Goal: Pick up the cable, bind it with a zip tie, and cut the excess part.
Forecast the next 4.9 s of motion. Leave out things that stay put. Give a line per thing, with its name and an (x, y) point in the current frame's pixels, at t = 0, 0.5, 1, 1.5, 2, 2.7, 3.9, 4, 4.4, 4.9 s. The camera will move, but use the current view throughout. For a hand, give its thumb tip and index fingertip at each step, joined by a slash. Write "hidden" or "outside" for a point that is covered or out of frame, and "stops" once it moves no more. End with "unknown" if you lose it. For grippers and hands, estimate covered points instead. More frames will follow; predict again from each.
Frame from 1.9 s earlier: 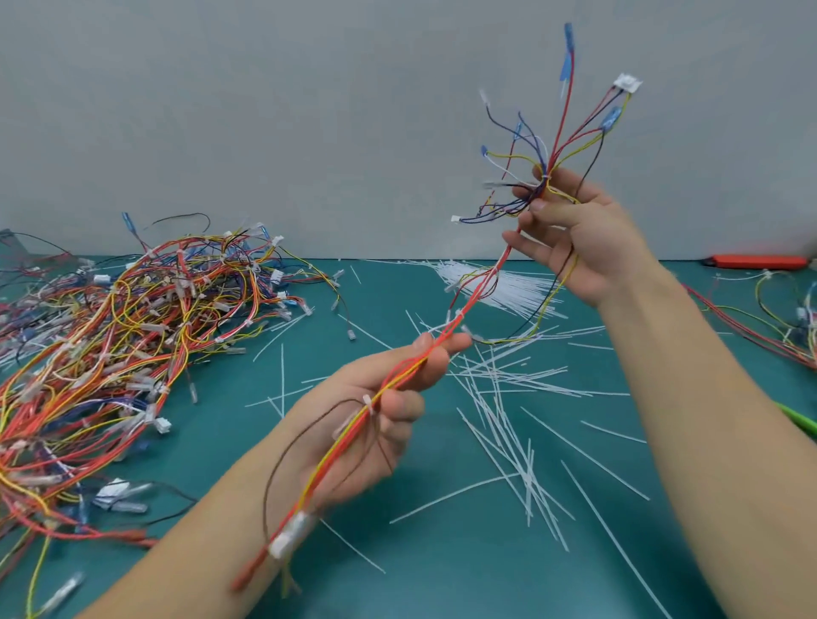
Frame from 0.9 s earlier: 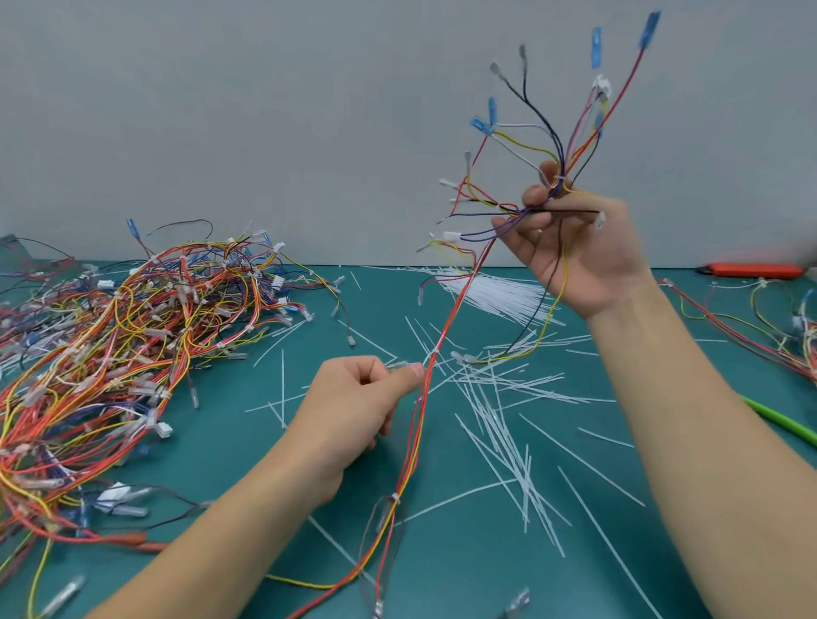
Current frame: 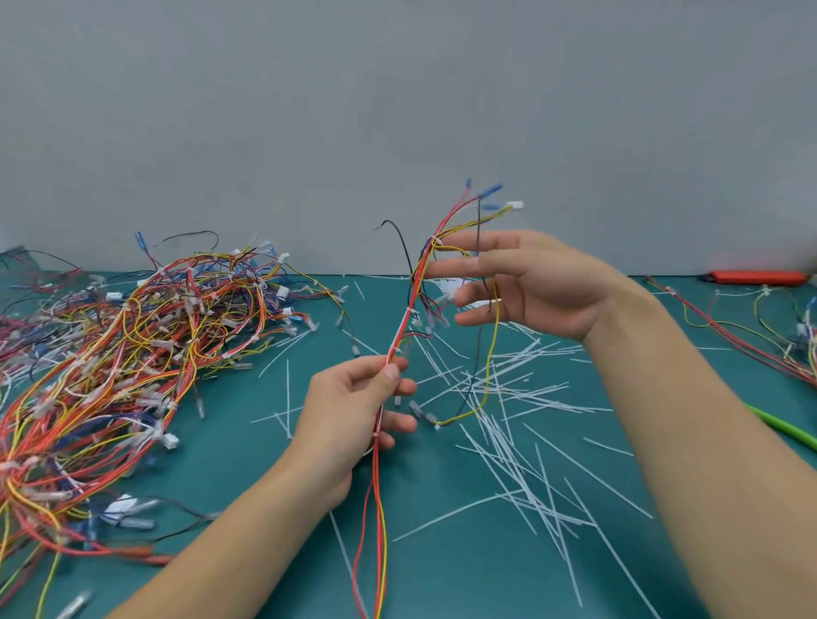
multicolored wire harness: (394, 347) (399, 346) (387, 326) (360, 339) (366, 333) (409, 338) (434, 340) (450, 337) (473, 349) (456, 339)
left hand: (392, 365)/(405, 362) (396, 370)/(385, 360) (392, 332)/(405, 336) (364, 326)/(374, 323) (370, 328)/(381, 321) (395, 359)/(421, 338) (421, 353)/(417, 343) (448, 373)/(454, 376) (479, 429)/(534, 459) (480, 416)/(526, 436)
right hand: (457, 273)/(435, 254) (455, 287)/(410, 244) (418, 279)/(383, 246) (439, 308)/(417, 308) (456, 272)/(435, 266) (400, 295)/(384, 299) (474, 225)/(481, 223) (492, 218)/(497, 216) (513, 263)/(511, 253) (523, 271)/(518, 271)

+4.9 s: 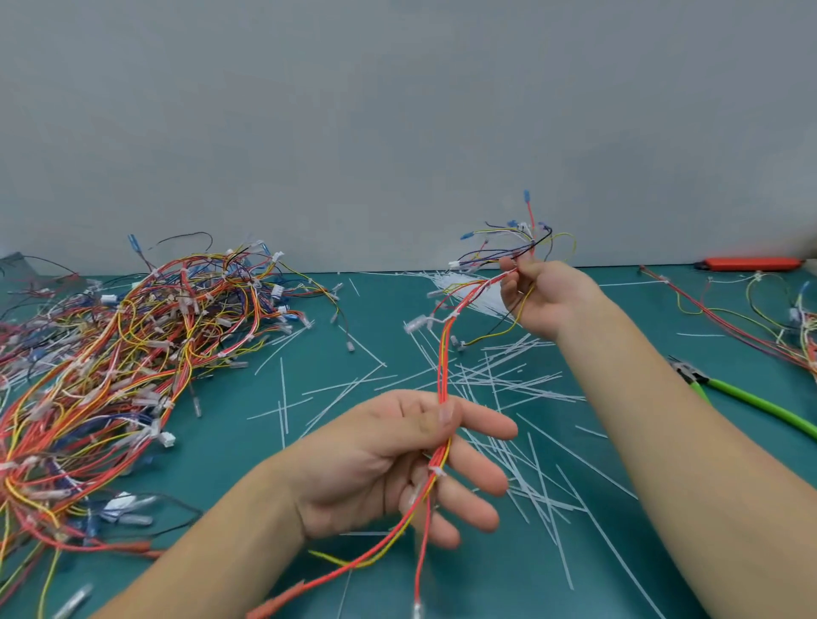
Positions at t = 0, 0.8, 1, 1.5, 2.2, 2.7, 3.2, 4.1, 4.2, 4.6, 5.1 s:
multicolored wire harness: (447, 332) (416, 312) (420, 316) (471, 328) (438, 317) (444, 326) (443, 347) (415, 333) (419, 330) (426, 347) (422, 350)
left hand: (467, 405)/(513, 424) (430, 362)/(454, 380) (436, 372)/(454, 387) (449, 425)/(462, 413) (425, 414)/(426, 398) (437, 383)/(454, 389) (409, 359)/(426, 360) (419, 356)/(415, 371) (413, 354)/(415, 361) (411, 369)/(416, 371) (407, 372)/(406, 370)
right hand: (514, 264)/(509, 263) (530, 256)/(530, 252) (532, 252)/(529, 249) (559, 240)/(559, 237) (564, 235)/(566, 231) (546, 230)/(548, 222) (484, 240)/(480, 239) (425, 326)/(408, 307) (432, 321)/(410, 305) (427, 323)/(412, 324) (432, 326)/(423, 324)

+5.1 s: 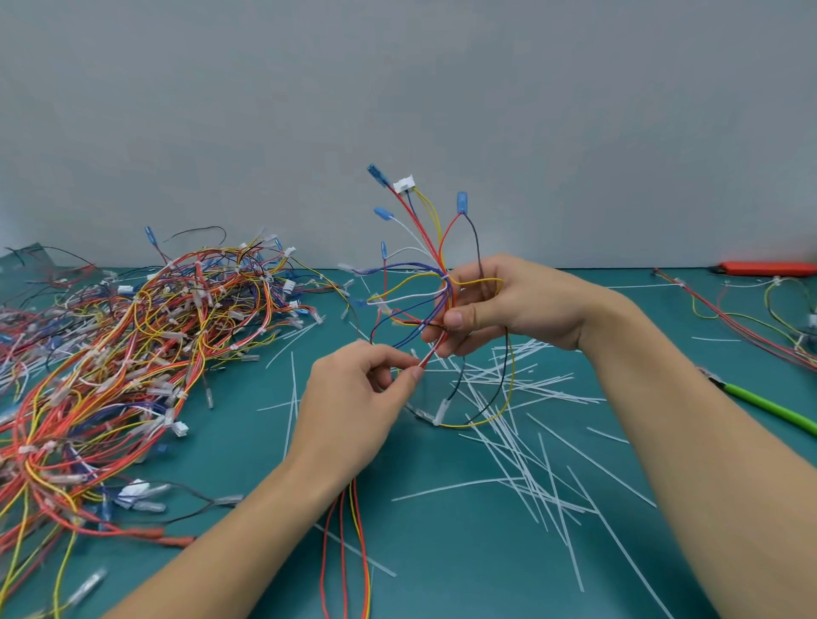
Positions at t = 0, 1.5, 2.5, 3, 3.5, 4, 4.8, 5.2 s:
multicolored wire harness: (434, 347) (448, 354) (450, 353) (455, 355) (458, 356) stops
left hand: (418, 368)/(418, 367) (440, 368)/(457, 369) (436, 383)/(450, 374) (440, 380)/(446, 375) (441, 384)/(451, 382) (446, 390)/(451, 383) (453, 398)/(454, 385) (455, 399)/(453, 390)
right hand: (445, 323)/(435, 321) (486, 263)/(481, 266) (485, 263)/(482, 265) (490, 260)/(485, 261) (488, 259)/(485, 262) (488, 260)/(483, 261) stops

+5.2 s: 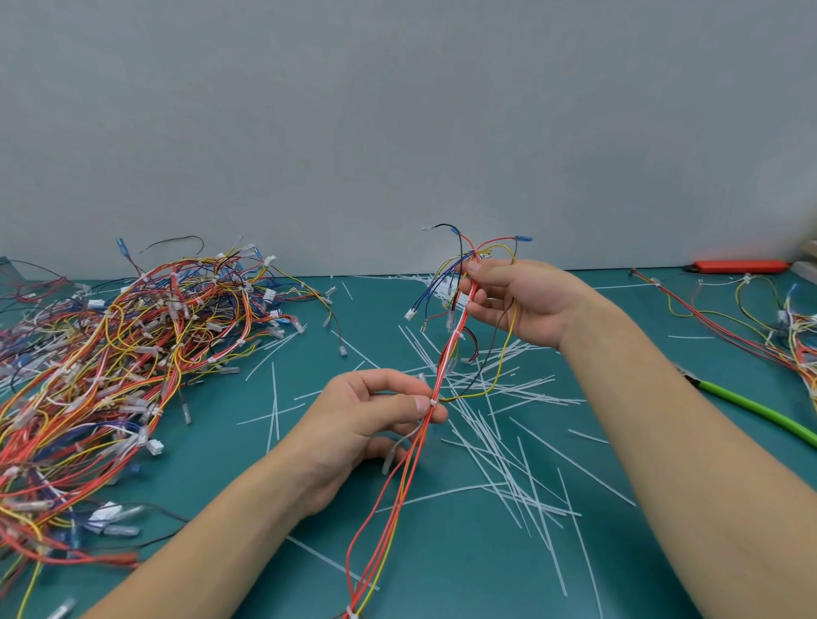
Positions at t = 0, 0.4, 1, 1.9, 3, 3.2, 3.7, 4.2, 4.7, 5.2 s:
multicolored wire harness: (443, 365) (444, 365) (443, 366) (444, 363) (453, 358) (454, 358) (453, 358) (446, 356) (428, 330) (381, 331)
left hand: (435, 408)/(434, 398) (437, 409)/(436, 402) (432, 410)/(438, 400) (427, 416)/(440, 406) (432, 429)/(449, 422) (432, 431)/(449, 423) (434, 420)/(447, 410) (426, 368)/(478, 390) (441, 380)/(464, 358) (399, 369)/(430, 376)
right hand: (463, 269)/(457, 270) (458, 270)/(453, 270) (460, 272)/(453, 273) (459, 276)/(449, 275) (458, 252)/(443, 249) (458, 254)/(440, 250) (455, 256)/(439, 254) (506, 249)/(503, 249) (516, 272)/(510, 269) (483, 248)/(485, 241)

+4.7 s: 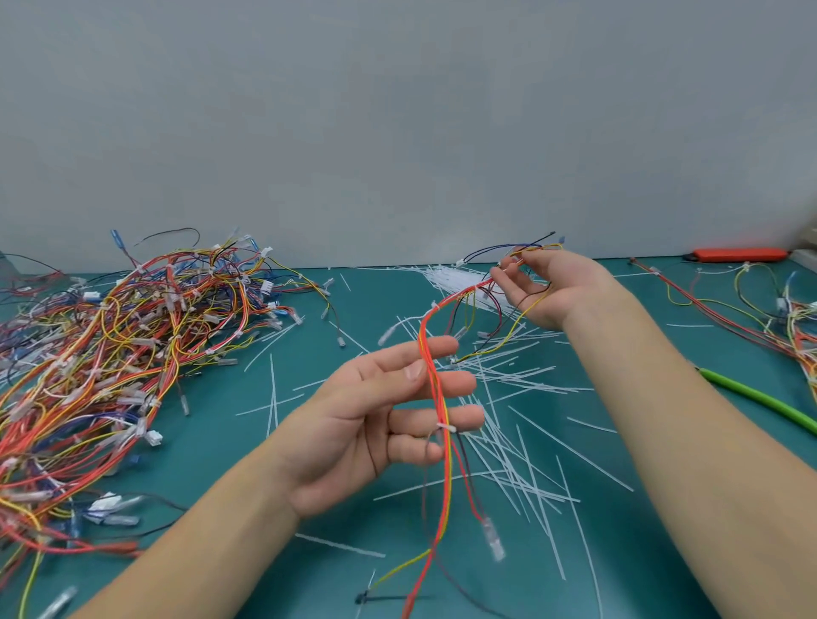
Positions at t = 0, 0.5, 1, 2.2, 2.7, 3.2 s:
multicolored wire harness: (426, 319) (379, 321) (411, 318) (349, 258) (144, 184) (173, 327)
left hand: (439, 367)/(462, 346) (398, 358)/(428, 365) (423, 408)/(437, 430) (303, 275)/(301, 270) outside/(3, 154) (83, 376)/(108, 355)
right hand: (515, 261)/(509, 259) (482, 236)/(483, 229) (450, 234)/(431, 224) (458, 219)/(449, 219) (323, 188)/(305, 189) (297, 304)/(294, 292)

